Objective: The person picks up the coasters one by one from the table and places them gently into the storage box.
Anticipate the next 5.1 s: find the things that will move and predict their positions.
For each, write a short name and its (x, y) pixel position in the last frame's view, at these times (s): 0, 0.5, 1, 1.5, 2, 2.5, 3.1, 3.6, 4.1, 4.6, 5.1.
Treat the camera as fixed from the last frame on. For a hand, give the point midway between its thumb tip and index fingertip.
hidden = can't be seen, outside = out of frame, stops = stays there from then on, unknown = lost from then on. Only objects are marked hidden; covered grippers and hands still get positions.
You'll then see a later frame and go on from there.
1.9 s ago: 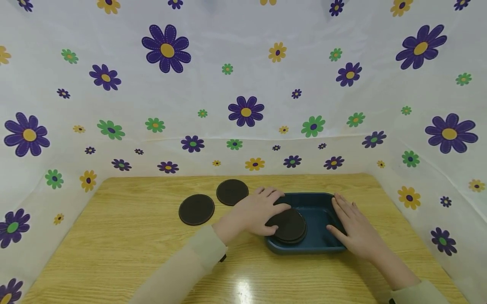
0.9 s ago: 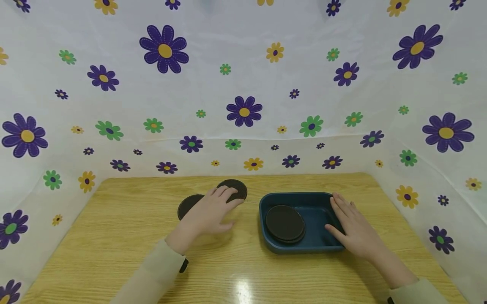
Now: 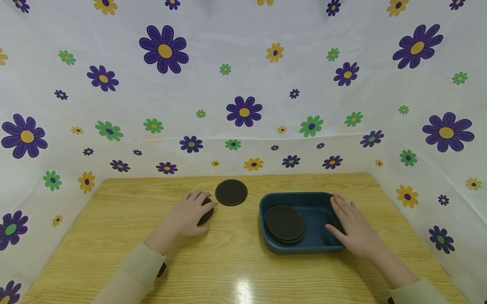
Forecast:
round black coaster: (196, 210) (196, 210) (196, 210) (196, 210) (196, 209) (198, 208) (211, 204) (234, 197) (260, 200) (281, 209) (290, 218)
left hand: (215, 212) (211, 212) (212, 210) (211, 209) (212, 209) (214, 208) (227, 203) (247, 198) (273, 202) (294, 213) (304, 220)

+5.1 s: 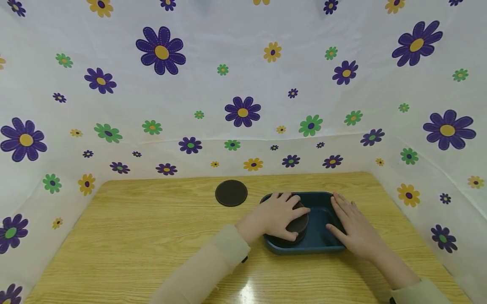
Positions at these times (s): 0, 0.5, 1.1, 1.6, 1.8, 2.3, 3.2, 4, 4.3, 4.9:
left hand: (304, 220) (303, 221) (296, 218) (279, 208) (271, 204) (255, 200) (246, 196) stops

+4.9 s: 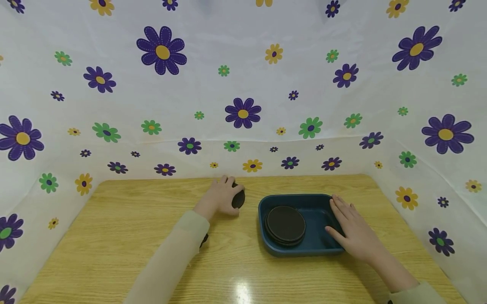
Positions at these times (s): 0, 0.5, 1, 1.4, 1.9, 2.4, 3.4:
round black coaster: (230, 195) (234, 194) (251, 192) (264, 196) (282, 208) (291, 218) (287, 224)
left hand: (244, 197) (246, 195) (262, 194) (275, 199) (292, 210) (304, 219) (301, 222)

